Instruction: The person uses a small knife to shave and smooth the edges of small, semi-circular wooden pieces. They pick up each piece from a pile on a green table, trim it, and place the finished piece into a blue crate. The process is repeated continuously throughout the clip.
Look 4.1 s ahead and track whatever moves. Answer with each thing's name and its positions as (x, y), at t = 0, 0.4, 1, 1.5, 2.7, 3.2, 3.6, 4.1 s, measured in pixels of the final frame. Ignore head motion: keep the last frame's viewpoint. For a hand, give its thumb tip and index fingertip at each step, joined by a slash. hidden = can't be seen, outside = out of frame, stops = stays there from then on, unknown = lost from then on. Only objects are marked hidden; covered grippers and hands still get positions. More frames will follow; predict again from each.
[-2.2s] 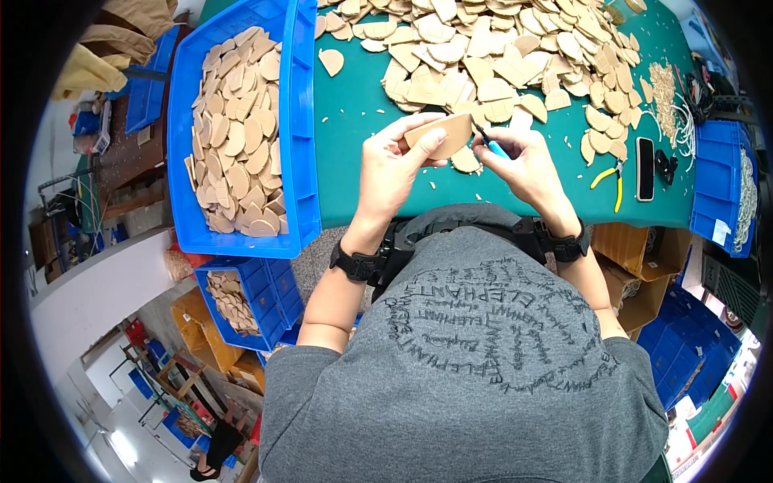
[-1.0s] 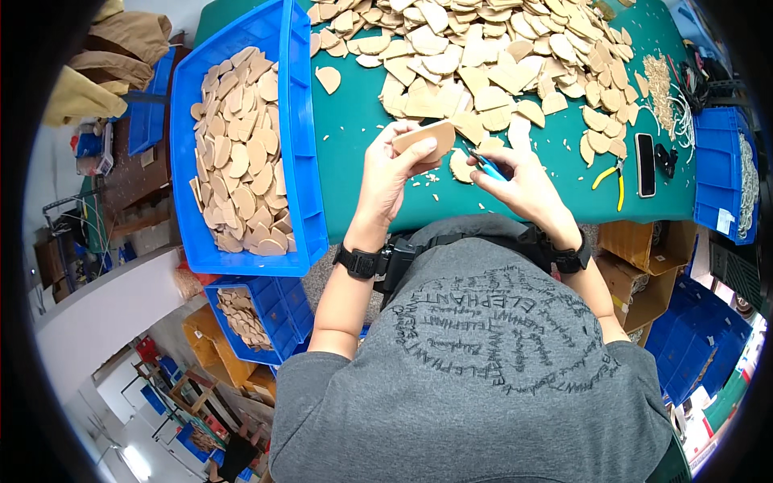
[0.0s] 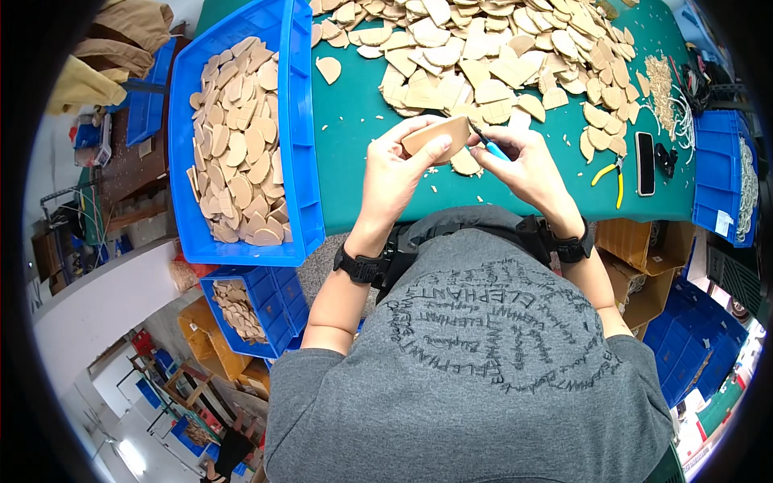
blue-handled cutters: (490, 145) (491, 147) (518, 136) (522, 149) (483, 144) (488, 146) (489, 132) (504, 145)
semicircular wooden piece: (464, 162) (464, 162) (464, 162) (448, 140) (431, 135) (434, 137) (438, 148) (291, 163)
left hand: (448, 141)/(444, 123) (450, 143)/(442, 122) (400, 127)/(389, 110) (432, 135)/(434, 135) (444, 126)/(429, 121) (450, 129)/(434, 121) (436, 132)/(446, 129) (290, 145)/(283, 141)
right hand: (476, 153)/(473, 147) (476, 155)/(473, 148) (506, 147)/(502, 142) (505, 153)/(502, 147) (468, 151)/(467, 141) (474, 152)/(470, 146) (466, 136)/(460, 132) (491, 139)/(478, 145)

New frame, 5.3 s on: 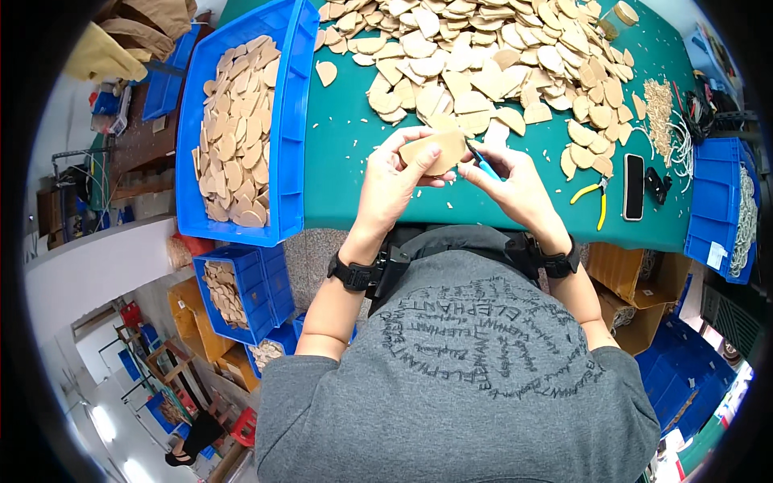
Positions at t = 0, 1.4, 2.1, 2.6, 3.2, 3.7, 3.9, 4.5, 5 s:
blue-handled cutters: (483, 164) (480, 133) (474, 143) (452, 144) (452, 146) (463, 138) (477, 139) (477, 142) (454, 146)
semicircular wooden piece: (384, 101) (384, 101) (363, 114) (401, 131) (400, 139) (388, 137) (261, 117) hidden hidden
semicircular wooden piece: hidden hidden (382, 101) (382, 101) (382, 101) (382, 101) (382, 101) (381, 95) (386, 120)
left hand: (437, 146)/(436, 134) (296, 109)/(271, 102) (364, 119)/(366, 115) (383, 148)/(396, 142) (412, 137)/(413, 120) (390, 130)/(396, 117) (272, 116)/(258, 109) (400, 107)/(397, 105) (413, 127)/(415, 121)
right hand: (463, 170)/(467, 161) (465, 143)/(467, 145) (452, 145)/(455, 143) (432, 152)/(435, 148) (435, 152)/(438, 148) (443, 144)/(446, 146) (457, 144)/(459, 146) (460, 146)/(461, 147) (436, 154)/(439, 147)

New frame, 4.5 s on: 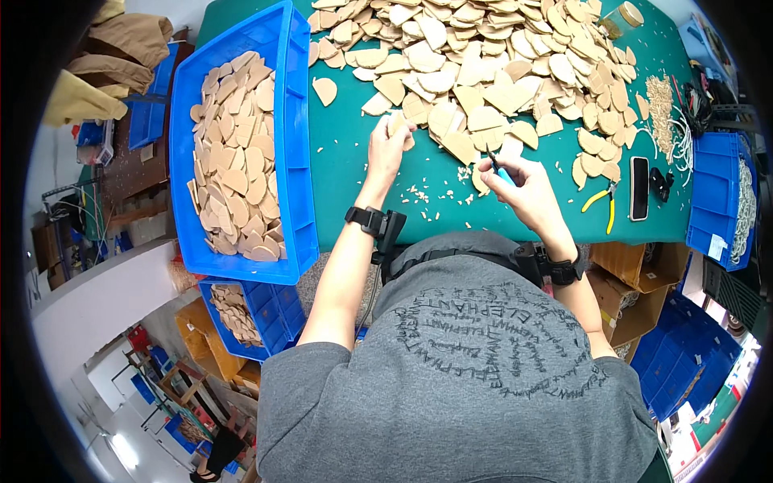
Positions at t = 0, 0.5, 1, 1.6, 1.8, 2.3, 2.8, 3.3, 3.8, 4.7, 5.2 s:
blue-handled cutters: (500, 170) (479, 178) (480, 179) (481, 179) (483, 179) (486, 173) (501, 172) (500, 169) (492, 174) stops
semicircular wooden piece: (397, 123) (429, 181) (433, 196) (434, 196) (435, 195) (429, 192) hidden hidden hidden hidden hidden
semicircular wooden piece: (415, 109) (415, 109) (415, 109) (415, 109) (415, 109) (415, 109) (415, 109) (423, 129) (434, 168) (437, 179) (435, 176)
left hand: (410, 127)/(405, 123) (438, 162)/(437, 152) (446, 172)/(440, 158) (447, 171)/(442, 157) (449, 170)/(441, 156) (439, 167)/(432, 156) (365, 112)/(348, 105) (414, 116)/(425, 110) (421, 150)/(445, 141) (457, 185)/(450, 155) (453, 182)/(449, 153)
right hand: (483, 176)/(482, 175) (463, 189)/(461, 177) (464, 192)/(464, 179) (465, 190)/(465, 180) (466, 189)/(466, 182) (469, 181)/(469, 177) (485, 175)/(483, 172) (484, 174)/(483, 169) (474, 182)/(472, 171) (472, 191)/(470, 177) (475, 184)/(475, 178)

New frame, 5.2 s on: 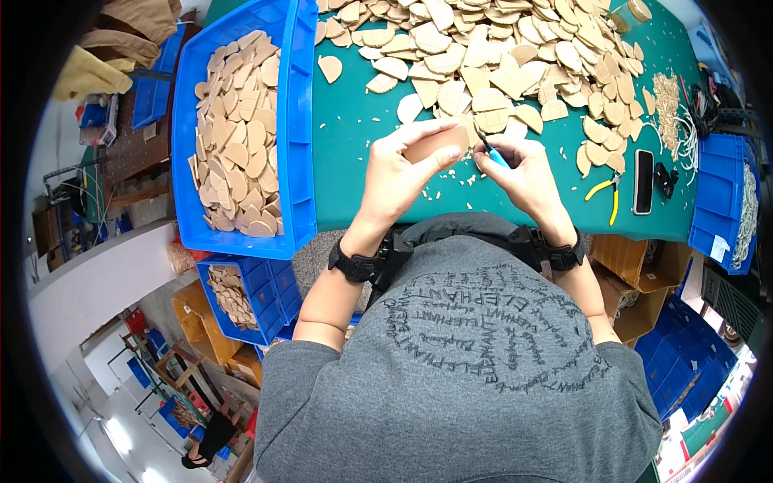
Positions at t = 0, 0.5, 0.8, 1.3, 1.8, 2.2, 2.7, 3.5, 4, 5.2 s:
blue-handled cutters: (494, 153) (500, 150) (502, 150) (494, 153) (475, 165) (483, 150) (483, 142) (485, 149) (504, 139) (496, 145)
semicircular wooden piece: (437, 144) (319, 155) hidden hidden hidden hidden hidden hidden hidden hidden
semicircular wooden piece: (409, 109) (409, 109) (409, 109) (412, 96) (409, 113) (429, 123) (433, 123) (432, 137) (402, 146) hidden
semicircular wooden piece: (453, 97) (453, 97) (453, 97) (453, 97) (453, 97) (453, 97) (453, 97) (453, 97) (453, 97) (446, 127)
left hand: (456, 154)/(452, 126) (311, 129)/(327, 137) (317, 104)/(306, 98) (424, 111)/(418, 109) (425, 115)/(416, 99) (446, 126)/(438, 105) (454, 130)/(446, 110) (454, 134)/(448, 118) (413, 130)/(408, 121) (462, 118)/(464, 114)
right hand: (478, 159)/(478, 154) (484, 154)/(481, 151) (486, 154)/(484, 151) (479, 159)/(479, 152) (463, 174)/(462, 153) (465, 155)/(465, 139) (465, 148)/(465, 141) (467, 157)/(466, 154) (485, 145)/(483, 144) (480, 151)/(481, 134)

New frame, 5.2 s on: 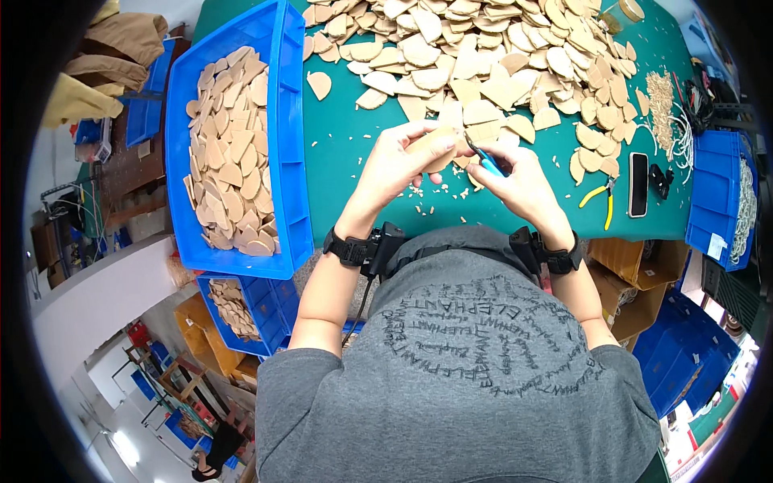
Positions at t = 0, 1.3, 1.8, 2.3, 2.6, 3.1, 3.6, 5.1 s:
blue-handled cutters: (487, 162) (484, 165) (504, 158) (514, 159) (502, 170) (487, 171) (484, 168) (514, 155)
semicircular wooden piece: (435, 149) (441, 158) (302, 168) hidden hidden hidden hidden hidden
semicircular wooden piece: (452, 147) (452, 147) (452, 147) (457, 150) (452, 149) (437, 158) (439, 158) (228, 177)
left hand: (452, 139)/(454, 133) (463, 161)/(455, 146) (295, 142)/(304, 164) (445, 149)/(426, 149) (454, 141)/(452, 132) (451, 152)/(445, 140) (455, 156)/(447, 143) (218, 156)/(230, 159)
right hand: (471, 169)/(472, 151) (472, 172)/(468, 161) (492, 163)/(491, 159) (500, 161)/(500, 156) (490, 173)/(488, 161) (473, 179)/(472, 163) (469, 175)/(468, 165) (502, 161)/(499, 159)

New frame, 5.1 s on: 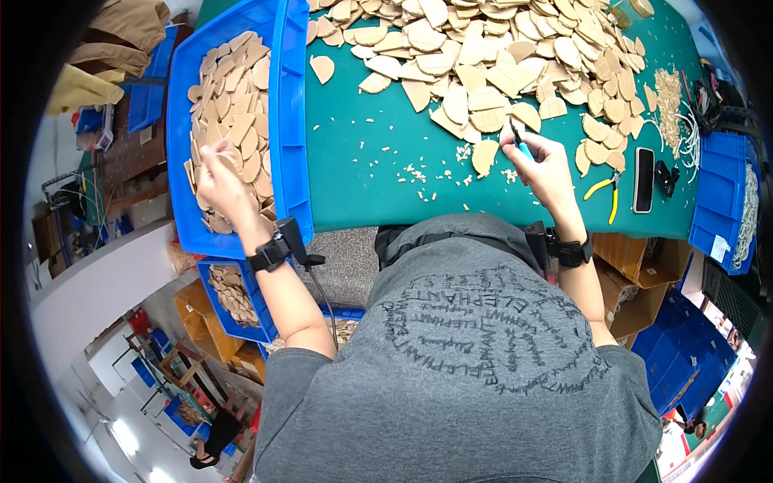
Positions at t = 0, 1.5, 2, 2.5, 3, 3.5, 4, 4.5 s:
blue-handled cutters: (519, 141) (499, 152) (497, 151) (494, 150) (513, 144) (523, 149) (500, 150) (501, 148)
semicircular wooden piece: (455, 104) (452, 142) (451, 143) (447, 142) (249, 135) hidden hidden hidden
semicircular wooden piece: hidden (436, 116) (436, 116) (436, 116) (436, 116) (441, 110) (457, 128) (459, 135)
left hand: (217, 138)/(230, 141) (456, 139)/(456, 125) (455, 139)/(453, 126) (451, 139)/(451, 126) (247, 133)/(240, 126) (445, 125)/(440, 104) (454, 135)/(450, 115) (458, 140)/(453, 118)
right hand: (506, 147)/(504, 145) (484, 159)/(484, 150) (483, 157)/(482, 153) (480, 158)/(481, 152) (496, 149)/(496, 148) (508, 154)/(509, 150) (485, 153)/(485, 144) (485, 153)/(485, 144)

